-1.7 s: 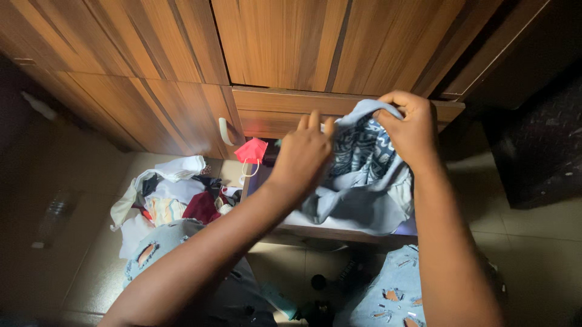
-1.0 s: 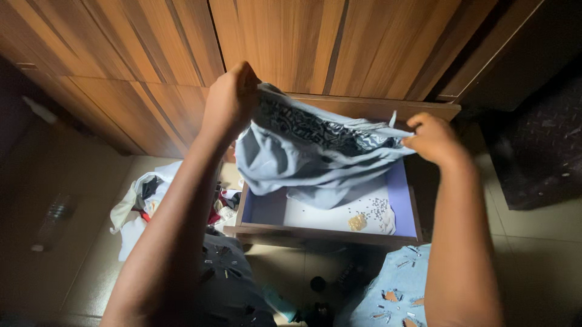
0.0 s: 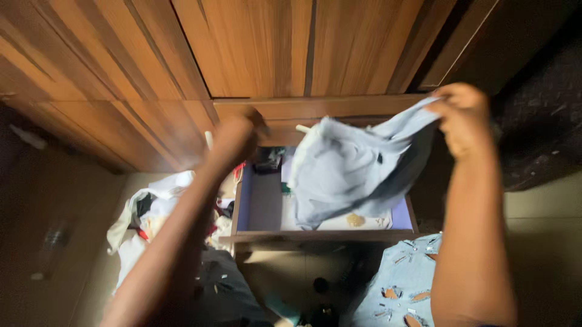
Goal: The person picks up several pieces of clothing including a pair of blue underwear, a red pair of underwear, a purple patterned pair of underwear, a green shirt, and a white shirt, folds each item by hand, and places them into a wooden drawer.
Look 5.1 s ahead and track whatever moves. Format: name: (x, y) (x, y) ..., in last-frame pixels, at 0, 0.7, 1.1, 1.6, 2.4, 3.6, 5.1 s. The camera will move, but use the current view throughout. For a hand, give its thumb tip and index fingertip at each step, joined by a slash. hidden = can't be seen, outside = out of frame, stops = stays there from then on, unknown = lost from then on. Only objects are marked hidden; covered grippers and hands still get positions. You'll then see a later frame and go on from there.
light blue shorts: (355, 168) (330, 162) (346, 132) (339, 145) (349, 133) (303, 135) (338, 160)
left hand: (253, 135)/(258, 132) (295, 156)/(292, 149) (274, 112)/(267, 100) (256, 111)/(261, 88) (232, 99)/(230, 73) (285, 77)/(286, 53) (285, 90)/(291, 90)
right hand: (428, 107)/(434, 95) (446, 87)/(457, 76) (452, 86)/(460, 71) (450, 90)/(452, 67) (504, 88)/(512, 66) (349, 110)/(365, 66) (384, 78)/(377, 81)

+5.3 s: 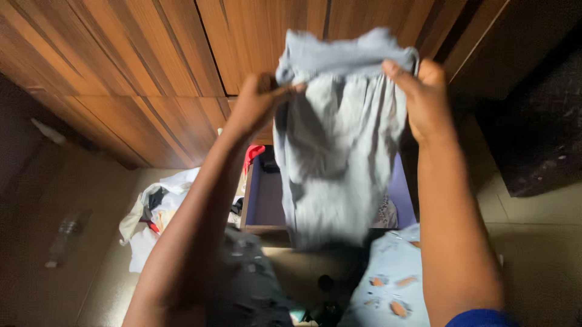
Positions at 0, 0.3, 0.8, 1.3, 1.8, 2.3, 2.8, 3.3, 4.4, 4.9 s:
light blue shorts: (341, 136) (350, 84) (328, 215) (327, 132) (334, 145) (323, 139) (323, 118) (341, 111) (332, 135) (346, 138)
left hand: (301, 87)/(294, 92) (298, 91)/(300, 78) (296, 131)/(296, 142) (271, 101)/(279, 110) (278, 121)/(282, 120) (278, 125)/(275, 124) (270, 96)/(265, 101) (298, 120)/(270, 68) (294, 130)/(297, 127) (281, 109)/(288, 91)
right hand: (388, 66)/(385, 66) (414, 84)/(415, 63) (375, 104)/(356, 111) (381, 99)/(374, 96) (382, 106)/(377, 101) (377, 111)/(373, 101) (386, 111)/(386, 93) (413, 83)/(427, 68) (367, 116)/(368, 107) (398, 98)/(394, 97)

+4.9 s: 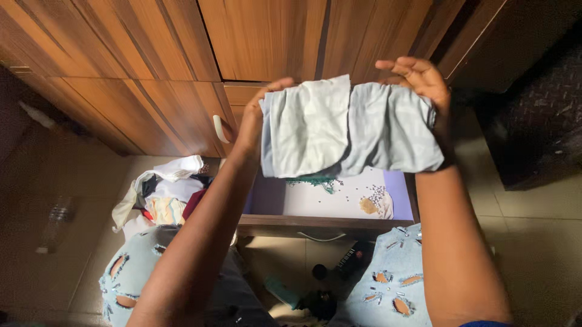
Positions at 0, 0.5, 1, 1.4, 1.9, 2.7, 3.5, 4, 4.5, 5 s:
light blue shorts: (347, 129) (356, 122) (293, 125) (303, 154) (320, 162) (321, 154) (321, 153) (320, 156) stops
left hand: (280, 97)/(287, 78) (298, 111)/(302, 119) (280, 95)/(265, 80) (286, 125)/(278, 102) (294, 137)/(294, 132) (296, 148)/(284, 138) (298, 146)/(299, 136) (318, 159)/(310, 146) (307, 183)/(305, 157) (216, 169)/(215, 169)
right hand: (403, 87)/(399, 86) (389, 91)/(383, 92) (380, 105)/(370, 96) (324, 165)/(317, 147) (347, 144)/(338, 158) (347, 153)/(343, 154) (342, 140)/(345, 130) (316, 148)/(318, 142) (317, 153)/(323, 145) (307, 191)/(312, 187)

